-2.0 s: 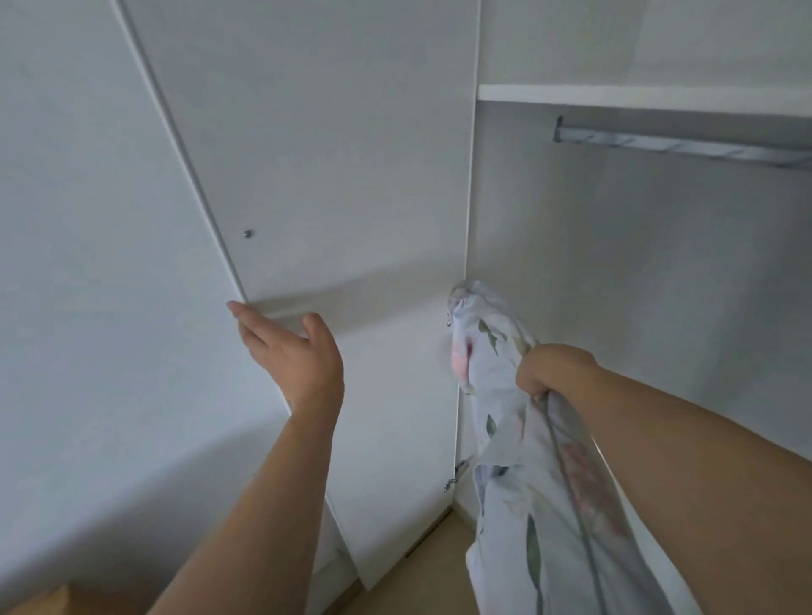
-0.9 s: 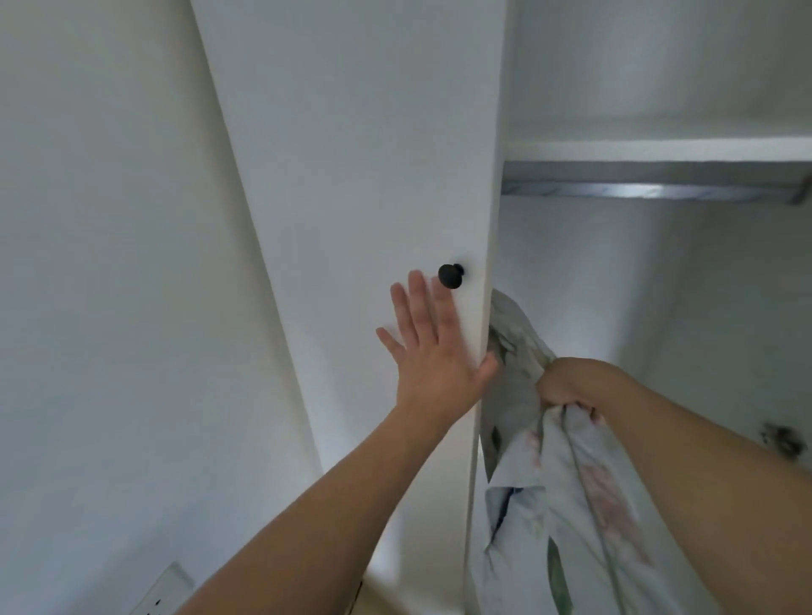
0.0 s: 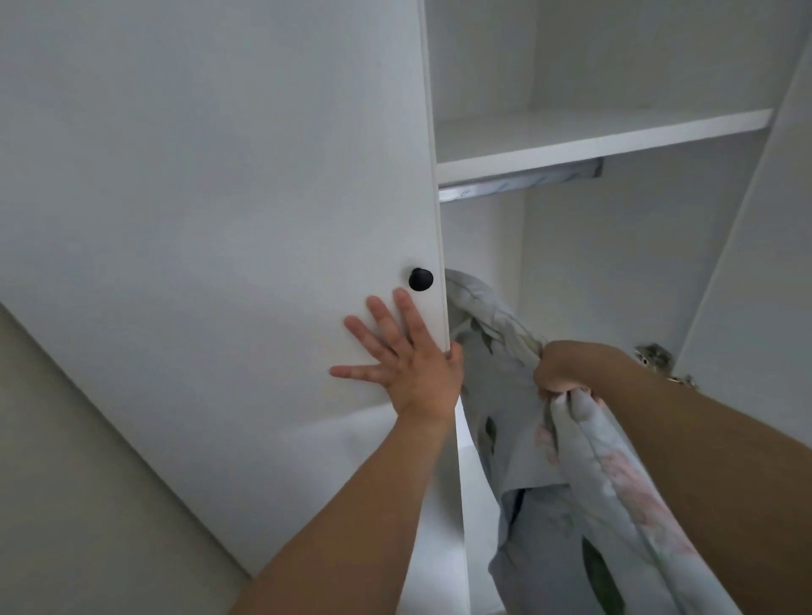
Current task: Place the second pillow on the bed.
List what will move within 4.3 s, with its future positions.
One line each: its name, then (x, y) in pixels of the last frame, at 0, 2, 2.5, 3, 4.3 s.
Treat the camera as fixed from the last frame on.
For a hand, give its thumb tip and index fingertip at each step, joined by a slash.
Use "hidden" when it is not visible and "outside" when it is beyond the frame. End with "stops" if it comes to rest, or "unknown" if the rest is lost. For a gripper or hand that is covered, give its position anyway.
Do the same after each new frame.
white floral pillow: (558, 488) hidden outside outside hidden
white wardrobe door with black knob: (260, 254) hidden (337, 345) (337, 345) hidden
white wardrobe door with black knob: (764, 304) hidden (662, 266) (582, 241) outside

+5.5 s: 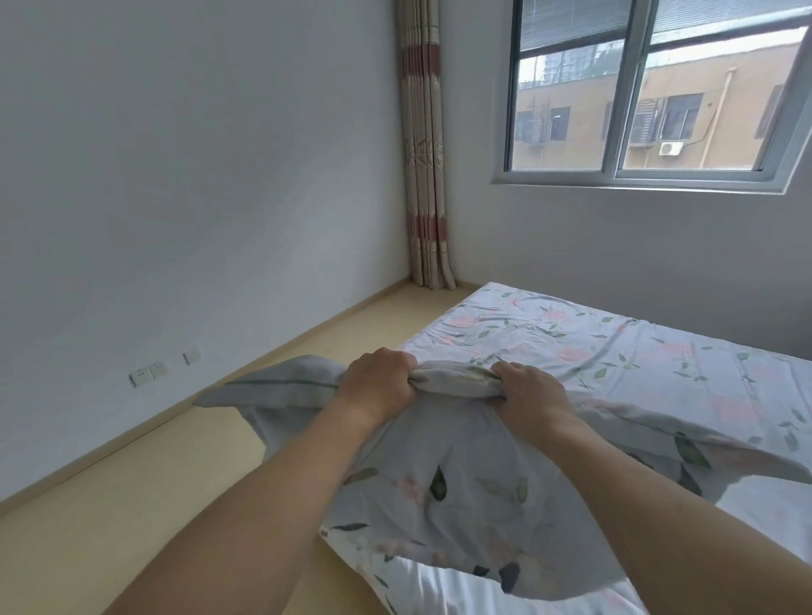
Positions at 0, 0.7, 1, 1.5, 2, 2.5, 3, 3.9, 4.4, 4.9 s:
white floral pillow: (463, 476) (255, 333) (230, 299) (250, 259) (270, 233) (323, 220) (365, 207) (446, 194) (494, 193) (543, 194)
left hand: (402, 377)/(401, 386) (224, 291)/(224, 295) (212, 262)/(211, 265) (239, 230)/(238, 232) (269, 211)/(267, 212) (324, 202)/(324, 202) (366, 191)/(367, 193) (451, 180)/(453, 181) (503, 181)/(505, 182) (556, 184)/(557, 182)
right hand: (496, 390)/(493, 382) (282, 297)/(283, 300) (258, 272)/(259, 276) (271, 240)/(273, 243) (286, 217)/(289, 220) (336, 205)/(339, 208) (378, 194)/(381, 195) (459, 185)/(461, 186) (508, 184)/(510, 185) (555, 189)/(554, 190)

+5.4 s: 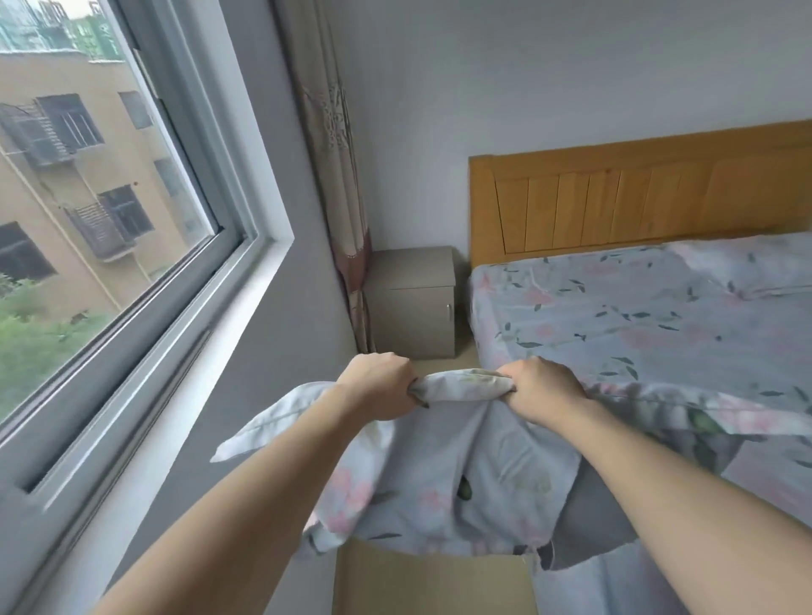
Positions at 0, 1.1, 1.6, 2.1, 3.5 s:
white floral pillow: (476, 467) (508, 241) (526, 219) (556, 199) (550, 272)
left hand: (421, 394)/(399, 390) (492, 210)/(491, 210) (512, 195)/(508, 194) (534, 189)/(536, 191) (521, 301)/(529, 301)
right hand: (498, 386)/(507, 391) (546, 242)/(547, 235) (562, 210)/(560, 211) (580, 194)/(577, 191) (568, 305)/(570, 305)

